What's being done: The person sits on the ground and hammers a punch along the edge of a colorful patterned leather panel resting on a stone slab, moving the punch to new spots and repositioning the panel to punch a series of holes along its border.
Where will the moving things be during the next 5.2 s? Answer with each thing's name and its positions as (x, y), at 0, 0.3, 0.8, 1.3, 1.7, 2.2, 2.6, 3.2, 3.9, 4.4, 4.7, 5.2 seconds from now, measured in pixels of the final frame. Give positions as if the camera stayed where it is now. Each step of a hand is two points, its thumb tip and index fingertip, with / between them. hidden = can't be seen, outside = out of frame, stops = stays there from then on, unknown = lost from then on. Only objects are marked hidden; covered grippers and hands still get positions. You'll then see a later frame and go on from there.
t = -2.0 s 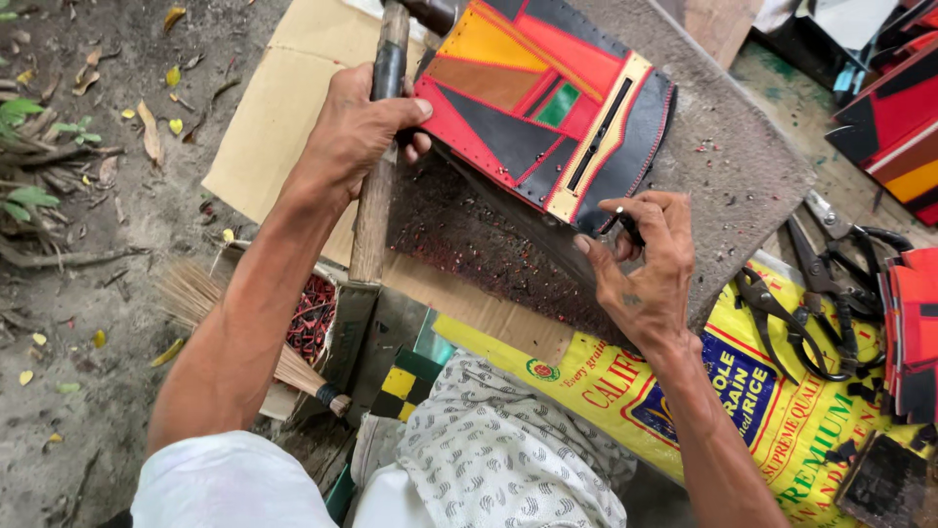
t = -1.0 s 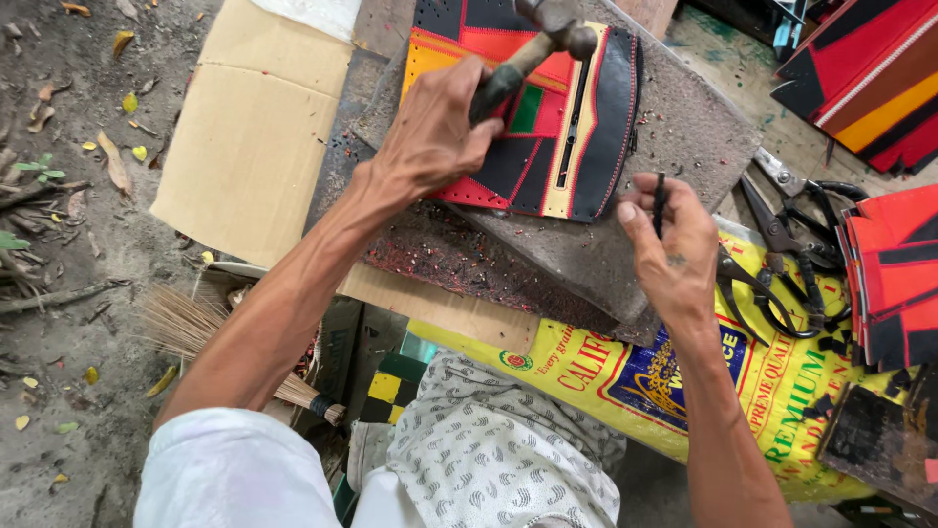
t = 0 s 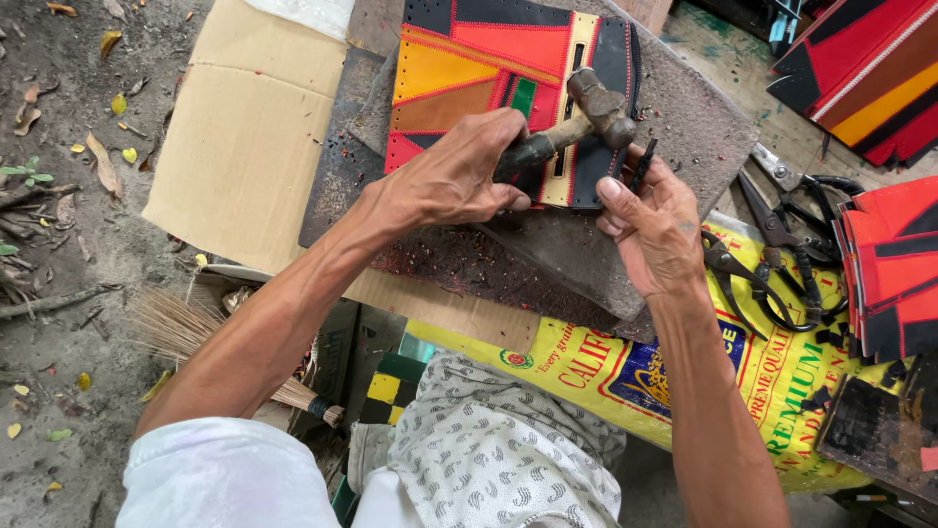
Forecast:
ball-peen hammer with wooden handle: (533, 150) (535, 148) (536, 143) (536, 141) (538, 142) (431, 112) (440, 99) (401, 102) (443, 92) (495, 69) (518, 62) (559, 51)
slim black metal hole punch: (643, 164) (668, 181) (583, 193) (575, 217) (601, 262) (668, 187) (698, 115) (685, 215) hidden hidden hidden hidden
patchwork leather panel with green patch and red-black back: (513, 103) (514, 100) (514, 100) (516, 99) (517, 99) (515, 104) (556, 80) (600, 130) (600, 136) (623, 168) (633, 176) (689, 187)
left hand: (524, 201)/(506, 148) (532, 190)/(509, 150) (537, 186)/(507, 147) (541, 183)/(516, 140) (538, 191)/(507, 148) (459, 147)/(422, 125) (477, 134)/(454, 124) (435, 115)/(418, 92) (502, 125)/(463, 81) (546, 108)/(514, 67) (564, 91)/(542, 63) (577, 99)/(574, 52)
right hand: (608, 187)/(616, 146) (618, 181)/(650, 153) (561, 202)/(578, 181) (585, 208)/(567, 195) (568, 256)/(583, 271) (628, 182)/(642, 164) (645, 112)/(674, 71) (641, 215)/(661, 185) (760, 105)/(743, 100) (720, 173)/(715, 152) (743, 190)/(724, 173) (824, 224)/(831, 210)

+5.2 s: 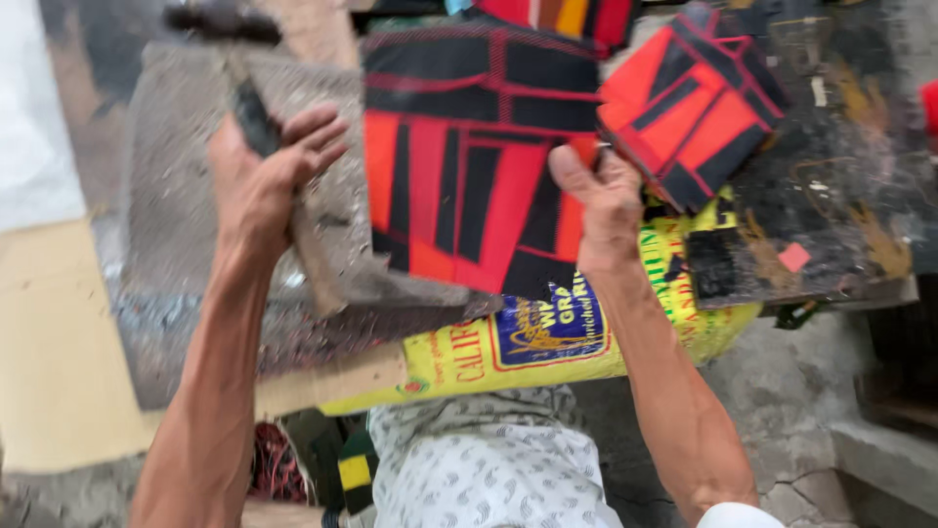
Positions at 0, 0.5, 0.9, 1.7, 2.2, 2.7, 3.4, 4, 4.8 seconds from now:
ball-peen hammer with wooden handle: (261, 132) (255, 206) (391, 212) (315, 192) (138, 224) (142, 226) (140, 209) stops
slim black metal hole punch: hidden hidden outside outside (472, 150) (458, 153) (456, 165) (436, 155) (420, 159)
patchwork leather panel with green patch and red-black back: (481, 161) (673, 99) stops
patchwork leather panel with zipper and white stripe: (557, 15) (557, 15) (557, 15) outside (345, 187) (308, 168) (301, 153) (308, 160) (307, 163)
left hand: (306, 159)/(279, 125) (296, 229)/(273, 231) (391, 242)/(379, 209) (352, 205)/(333, 204) (184, 231)/(169, 218) (195, 231)/(157, 218) (197, 227)/(161, 221) (177, 217)/(144, 213) (178, 221)/(143, 218)
right hand: (574, 140)/(578, 123) (743, 114)/(750, 119) outside outside (430, 146)/(438, 147) (427, 162)/(422, 157) (422, 179)/(417, 165) (395, 188)/(413, 164) (385, 188)/(397, 160)

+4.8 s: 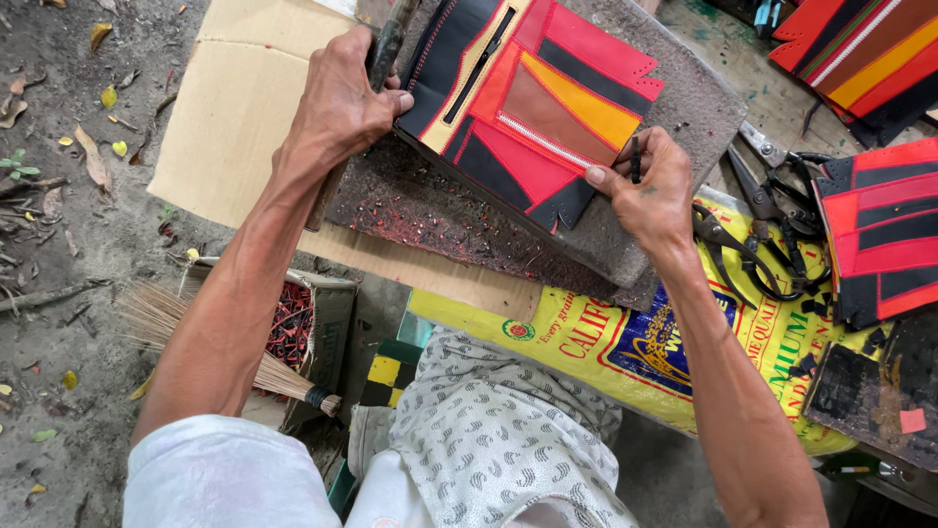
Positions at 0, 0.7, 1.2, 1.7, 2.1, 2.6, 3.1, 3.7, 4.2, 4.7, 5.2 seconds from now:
ball-peen hammer with wooden handle: (380, 66) (369, 64) (372, 61) (370, 47) (398, 61) (399, 59) (399, 54) (400, 54) (407, 53) (405, 58) (331, 25)
slim black metal hole punch: (636, 160) (624, 158) (619, 171) (640, 170) (692, 143) (661, 126) (481, 86) (489, 82) (474, 85) (471, 88) (456, 81)
patchwork leather panel with zipper and white stripe: (528, 106) (521, 102) (527, 100) (537, 95) (549, 91) (533, 92) (531, 79) (528, 73) stops
left hand: (405, 95)/(382, 75) (398, 97)/(378, 77) (405, 93)/(383, 73) (412, 100)/(391, 68) (416, 108)/(398, 74) (419, 112)/(396, 82) (417, 109)/(399, 76) (420, 112)/(400, 73) (412, 103)/(395, 80) (408, 105)/(390, 82) (358, 47)/(325, 62)
right hand: (586, 166)/(615, 150) (579, 171)/(629, 141) (567, 184)/(604, 156) (591, 180)/(625, 154) (650, 134)/(666, 143) (633, 123)/(624, 129) (467, 78)/(474, 80) (474, 79)/(478, 79) (459, 80)/(460, 86) (454, 87)/(457, 94) (437, 81)/(445, 92)

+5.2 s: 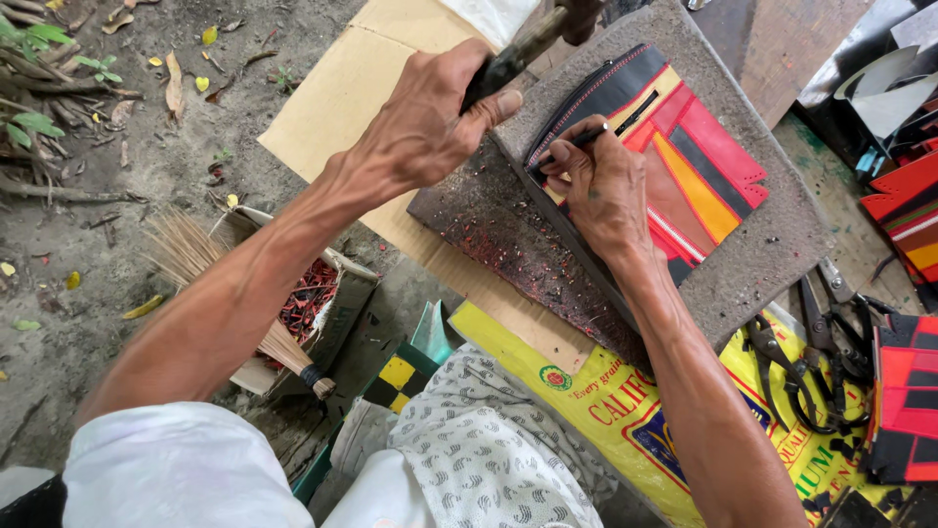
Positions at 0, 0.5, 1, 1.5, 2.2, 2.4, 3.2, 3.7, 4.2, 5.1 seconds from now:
ball-peen hammer with wooden handle: (498, 70) (487, 107) (504, 112) (541, 99) (553, 77) (542, 100) (483, 135) (491, 153) (491, 152) (547, 106)
left hand: (515, 96)/(477, 97) (506, 137)/(461, 128) (510, 142)/(474, 130) (540, 136)/(515, 116) (544, 120)/(496, 100) (540, 130)/(498, 103) (491, 156)/(452, 161) (489, 182)/(453, 174) (487, 186)/(451, 171) (547, 125)/(505, 100)
right hand: (558, 139)/(561, 149) (555, 139)/(558, 150) (548, 145)/(554, 156) (557, 143)/(551, 146) (548, 143)/(550, 153) (545, 143)/(550, 151) (540, 141)/(559, 150) (573, 153)/(569, 158) (565, 159)/(562, 164) (556, 151)/(559, 157)

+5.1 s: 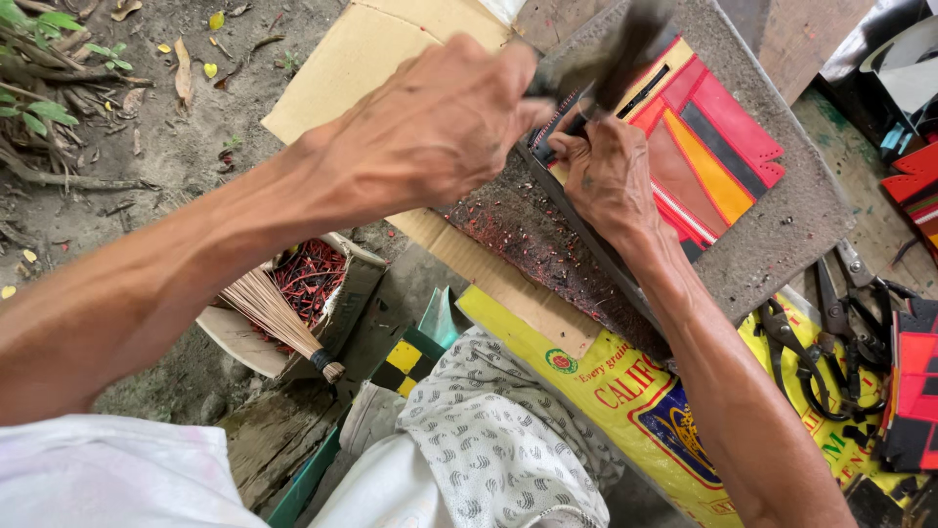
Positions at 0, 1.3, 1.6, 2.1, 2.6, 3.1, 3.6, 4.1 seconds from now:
ball-peen hammer with wooden handle: (548, 79) (502, 81) (497, 125) (499, 127) (500, 129) (515, 104) (585, 36) hidden
slim black metal hole punch: (577, 122) (570, 124) (579, 126) (609, 146) (603, 144) (591, 144) (584, 141) (583, 139)
left hand: (548, 99)/(505, 74) (509, 114)/(464, 114) (492, 159)/(456, 151) (496, 161)/(460, 152) (494, 162)/(460, 149) (509, 126)/(471, 128) (591, 76)/(571, 37) (580, 61)/(545, 71)
right hand: (562, 130)/(565, 137) (562, 129)/(558, 126) (564, 121)/(570, 127) (595, 143)/(590, 148) (588, 147)/(586, 151) (582, 149)/(582, 153) (570, 148)/(580, 150) (567, 150)/(580, 150)

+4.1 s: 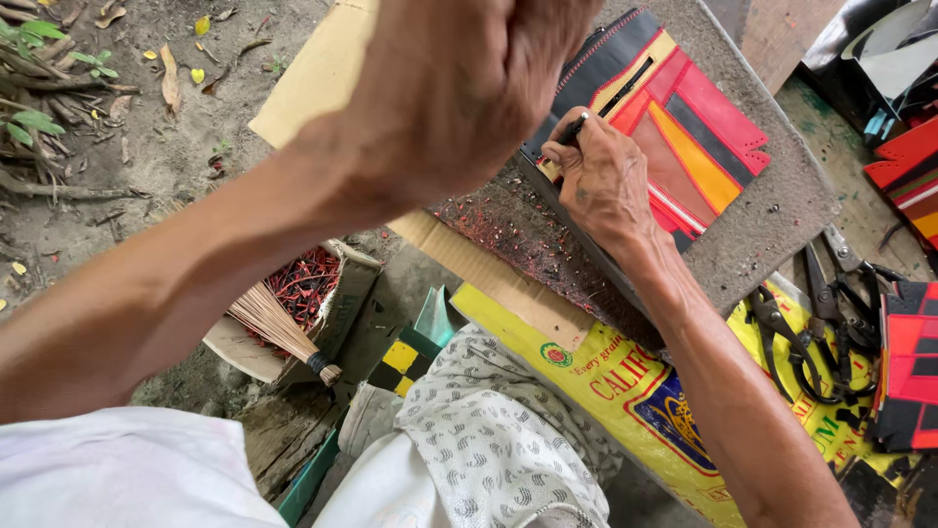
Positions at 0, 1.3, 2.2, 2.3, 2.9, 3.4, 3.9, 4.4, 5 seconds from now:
ball-peen hammer with wooden handle: hidden (496, 144) (518, 98) (543, 54) (553, 104) (514, 114) (541, 108) (538, 104) (508, 115)
slim black metal hole punch: (569, 132) (591, 144) (582, 143) stops
left hand: (557, 50)/(523, 62) (494, 173)/(452, 172) (509, 129)/(467, 133) (547, 98)/(520, 77) (563, 134)/(508, 118) (508, 150)/(464, 155) (539, 141)/(492, 119) (545, 130)/(493, 113) (497, 144)/(456, 148)
right hand: (553, 143)/(565, 143) (580, 145)/(578, 150) (571, 149)/(574, 154) (568, 150)/(574, 154) (566, 149)/(570, 150) (568, 143)/(568, 143) (562, 152)/(568, 152) stops

